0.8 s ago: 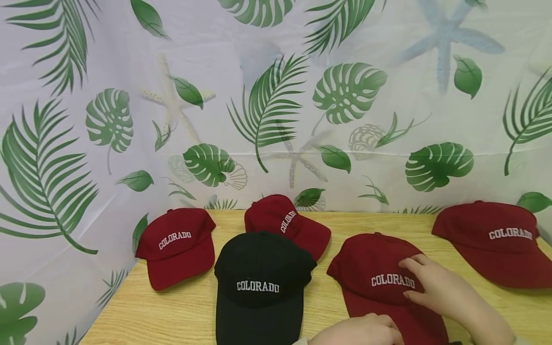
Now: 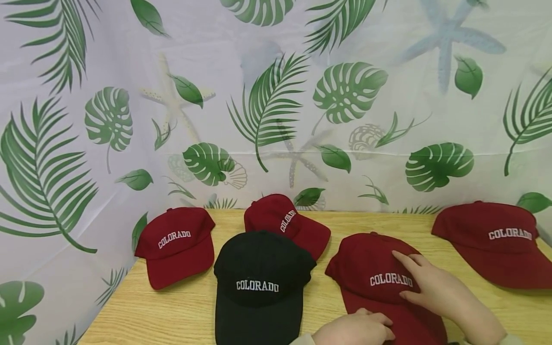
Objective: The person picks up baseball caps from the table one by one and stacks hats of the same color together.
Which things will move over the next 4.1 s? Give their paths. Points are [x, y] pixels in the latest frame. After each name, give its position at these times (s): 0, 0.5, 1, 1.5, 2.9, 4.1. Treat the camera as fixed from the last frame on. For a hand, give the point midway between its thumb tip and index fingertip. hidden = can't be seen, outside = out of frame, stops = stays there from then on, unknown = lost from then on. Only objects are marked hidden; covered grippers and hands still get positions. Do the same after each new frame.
red Colorado baseball cap: [285, 221] [285, 221] [285, 221] [285, 221] [281, 219] [302, 215]
left hand: [390, 338] [386, 336] [377, 301] [366, 254] [315, 236] [331, 212]
right hand: [395, 266] [396, 277] [394, 309] [393, 314] stops

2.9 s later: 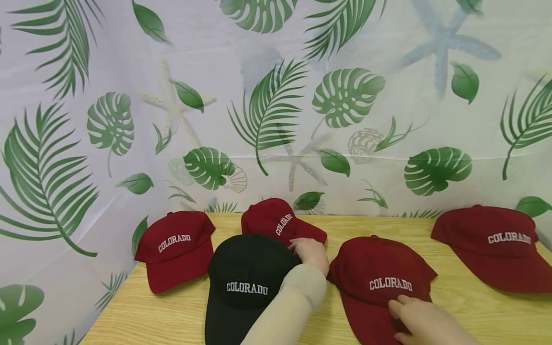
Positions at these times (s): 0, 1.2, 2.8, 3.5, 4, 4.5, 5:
red Colorado baseball cap: [280, 222] [301, 218] [402, 235] [383, 261] [386, 273] [387, 279] [387, 282]
left hand: [315, 240] [330, 215] [380, 216] [397, 282] [404, 327] [399, 333] [355, 278]

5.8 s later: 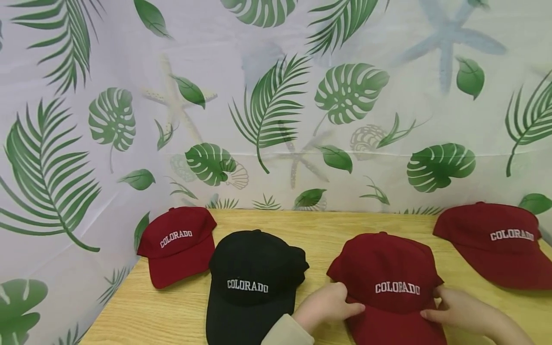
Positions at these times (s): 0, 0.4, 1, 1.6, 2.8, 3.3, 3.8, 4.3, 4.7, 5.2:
left hand: [355, 298] [364, 270] [376, 262] [370, 263] [350, 293] [359, 293] [362, 292] [334, 273] [274, 266] [262, 259]
right hand: [420, 295] [423, 276] [400, 263] [393, 264] [422, 279] [412, 294] [416, 290] [395, 290] [387, 293] [388, 293]

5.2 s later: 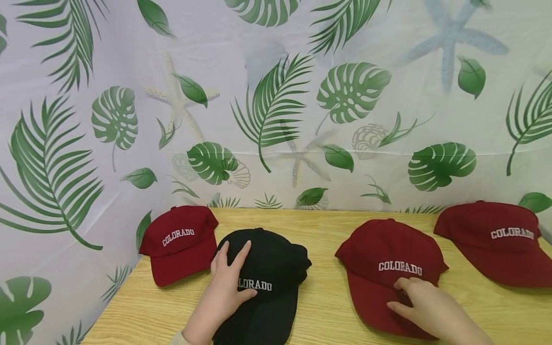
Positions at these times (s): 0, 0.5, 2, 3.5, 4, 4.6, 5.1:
black Colorado baseball cap: [260, 284] [268, 270] [268, 261] stops
red Colorado baseball cap: [498, 241] [498, 241] [498, 241] hidden hidden [510, 244] [489, 236]
left hand: [265, 257] [274, 242] [313, 279] [319, 286] [321, 288] [324, 288] [328, 289]
right hand: [390, 291] [392, 291] [458, 271] unknown

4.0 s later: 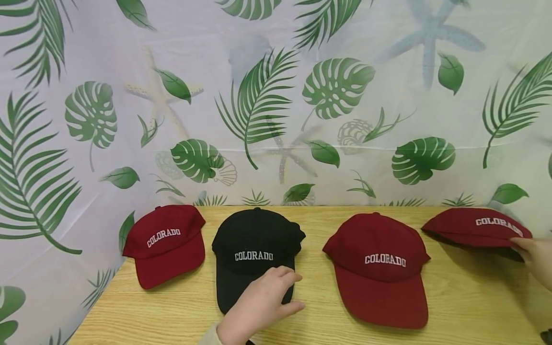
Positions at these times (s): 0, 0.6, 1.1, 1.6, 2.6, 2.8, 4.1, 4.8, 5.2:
red Colorado baseball cap: hidden [486, 233] [467, 227] [442, 219] [381, 238] [377, 243] [380, 259] [387, 254] [382, 251]
left hand: [309, 283] [312, 283] [316, 284] [316, 285] [316, 286] [317, 287] [346, 262] [357, 260] [351, 256]

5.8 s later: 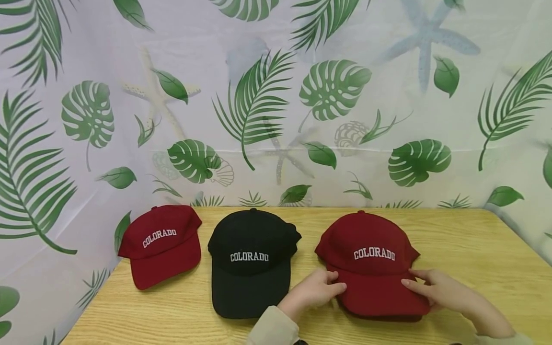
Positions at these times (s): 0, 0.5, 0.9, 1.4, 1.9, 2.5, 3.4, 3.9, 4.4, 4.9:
left hand: [346, 271] [348, 280] [347, 279] [348, 278] [346, 275] [347, 277] [321, 259] [273, 255] [231, 257] [210, 256]
right hand: [402, 267] [406, 274] stops

